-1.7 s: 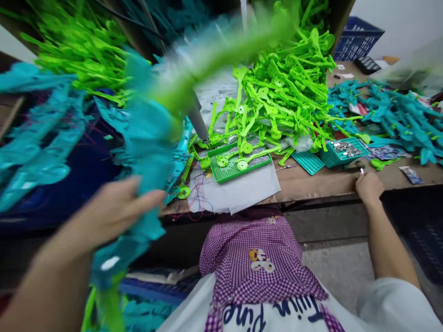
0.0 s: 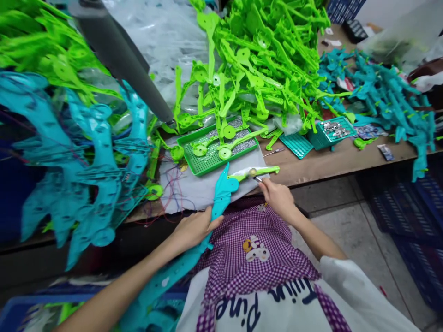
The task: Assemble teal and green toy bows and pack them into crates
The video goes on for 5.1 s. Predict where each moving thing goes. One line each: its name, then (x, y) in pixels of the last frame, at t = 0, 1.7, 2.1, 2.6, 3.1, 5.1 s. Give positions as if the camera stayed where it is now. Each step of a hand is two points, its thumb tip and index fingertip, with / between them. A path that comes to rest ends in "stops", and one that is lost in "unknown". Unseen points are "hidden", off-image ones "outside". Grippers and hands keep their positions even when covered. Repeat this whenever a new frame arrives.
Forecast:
assembled teal and green toy bow: (197, 242) hidden (181, 230) (187, 233) (184, 226) (154, 251)
small hammer with black handle: (263, 185) (270, 184) (260, 197) (260, 199) (254, 192) (314, 165)
right hand: (264, 186)/(264, 187) (271, 188)/(266, 194) (258, 198)/(256, 200) (257, 199)/(261, 201) (254, 193)/(259, 195) (300, 160)/(281, 164)

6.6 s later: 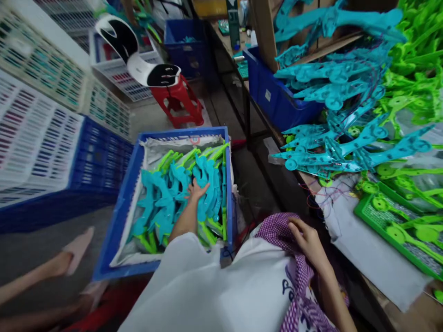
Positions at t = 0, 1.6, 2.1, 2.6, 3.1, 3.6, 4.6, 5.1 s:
assembled teal and green toy bow: (206, 189) (216, 189) (216, 188) (216, 189) hidden hidden hidden hidden
teal bow half shell: (336, 152) (336, 152) (336, 152) (336, 152) (336, 152) (333, 152) (434, 182) (396, 212)
teal bow half shell: (363, 159) (363, 159) (363, 159) (363, 159) (363, 159) (363, 159) (339, 187) (357, 190)
teal perforated tray: hidden hidden hidden hidden hidden hidden (346, 173) (309, 170)
left hand: (210, 190)/(195, 187) (221, 206)/(218, 207) (224, 209)/(221, 209) (221, 195)/(218, 186) (347, 150)/(348, 130) (324, 162)/(323, 145) (328, 179)/(323, 157) (288, 164)/(284, 163)
right hand: (291, 226)/(286, 223) (295, 231)/(291, 230) (294, 232)/(290, 231) (297, 234)/(289, 232) (315, 240)/(305, 236) (339, 249)/(326, 242) (432, 185)/(399, 191) (404, 215)/(389, 206)

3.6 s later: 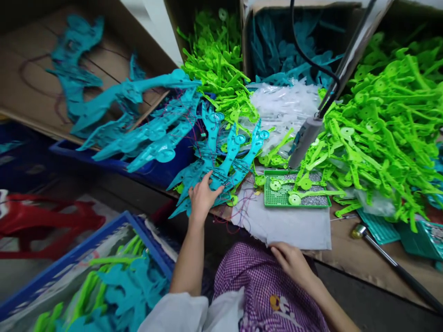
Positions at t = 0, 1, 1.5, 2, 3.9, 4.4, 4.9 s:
teal bow half shell: (221, 173) (259, 171) (274, 196) (286, 201) (329, 208) outside (400, 239)
teal bow half shell: (241, 168) (235, 204) (254, 192) stops
teal perforated tray: hidden (211, 205) (212, 204) (208, 195) (213, 186) stops
left hand: (221, 187)/(211, 173) (218, 208)/(199, 196) (194, 213)/(192, 213) (201, 209)/(191, 212) (239, 187)/(239, 189) (229, 180)/(227, 181) (233, 181)/(230, 179)
right hand: (273, 250)/(267, 251) (254, 178)/(254, 188) (273, 199)/(269, 194) (283, 203)/(278, 201) (342, 215)/(335, 223) outside unknown

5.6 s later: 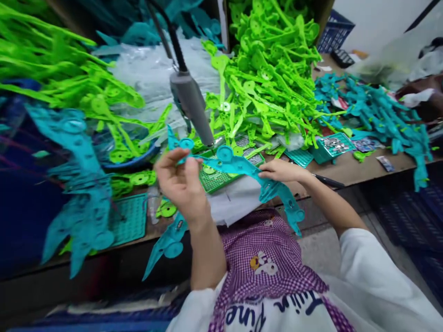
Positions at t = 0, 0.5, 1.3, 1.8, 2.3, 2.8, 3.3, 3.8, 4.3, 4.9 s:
teal bow half shell: (263, 178) (256, 192) (243, 152) (245, 151) (245, 152) (245, 152) (246, 153) (245, 154) (240, 152) (239, 152)
left hand: (194, 161)/(184, 156) (240, 209)/(233, 192) (252, 180)/(245, 171) (253, 178)/(246, 169) (253, 178)/(247, 170) (253, 179)/(247, 170) (253, 179)/(247, 170) (255, 181)/(249, 167) (253, 180)/(245, 166) (252, 179)/(244, 167)
right hand: (259, 174)/(265, 179) (251, 190)/(256, 192) (328, 145)/(326, 143) (326, 146)/(322, 147) (327, 145)/(323, 147) (329, 144)/(324, 144) (322, 148)/(318, 149) (253, 176)/(252, 178) (253, 169)/(256, 172) (258, 166)/(261, 168)

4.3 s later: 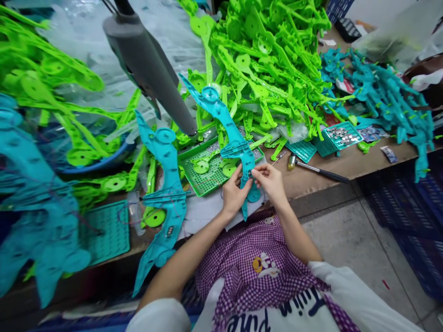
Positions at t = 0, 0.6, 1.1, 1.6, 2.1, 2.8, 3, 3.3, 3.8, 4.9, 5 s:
teal bow half shell: (236, 148) (234, 148) (234, 146) (236, 148) (236, 147) (312, 138) (315, 135) (271, 175) (278, 186) (281, 182) (281, 182)
thin red wire with small component: hidden hidden hidden hidden hidden (279, 200) (286, 218) (266, 222) (218, 240) (303, 176) (316, 179)
left hand: (251, 179)/(242, 164) (250, 178)/(240, 165) (250, 179)/(240, 164) (250, 179)/(242, 164) (252, 179)/(242, 164) (236, 213)/(274, 199) (287, 251)/(293, 227) (256, 226)/(257, 232) (204, 247)/(204, 259) (304, 180)/(279, 172) (302, 184)/(283, 174)
right hand: (252, 168)/(255, 171) (257, 165)/(261, 166) (342, 141)/(340, 140) (249, 176)/(244, 176) (264, 183)/(255, 171) (304, 166)/(298, 162) (311, 163)/(306, 160) (293, 181)/(280, 173) (289, 180)/(281, 178) (327, 159)/(285, 160) (354, 152)/(305, 155)

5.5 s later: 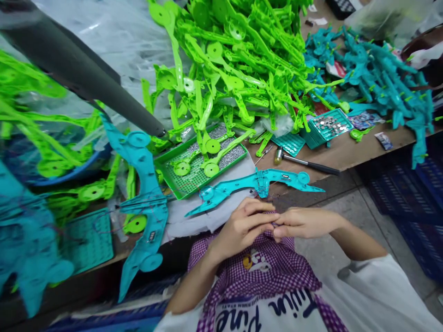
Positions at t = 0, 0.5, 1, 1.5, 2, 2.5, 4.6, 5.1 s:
teal bow half shell: (261, 181) (261, 181) (262, 179) (261, 181) (260, 181) (261, 183) (267, 174) (253, 182)
thin red wire with small component: (276, 221) (319, 189) (267, 186) hidden hidden hidden hidden hidden
left hand: (272, 226)/(281, 218) (254, 206)/(250, 197) (247, 187)/(247, 187) (253, 181)/(256, 178) (257, 183)/(258, 184) (257, 183)/(258, 185) unknown
right hand: (273, 235)/(275, 246) (374, 174)/(367, 177) (272, 179)/(274, 182) (269, 184)/(272, 185) (269, 182)/(271, 184) (269, 184)/(269, 185) (235, 177)/(239, 179) (259, 180)/(257, 174)

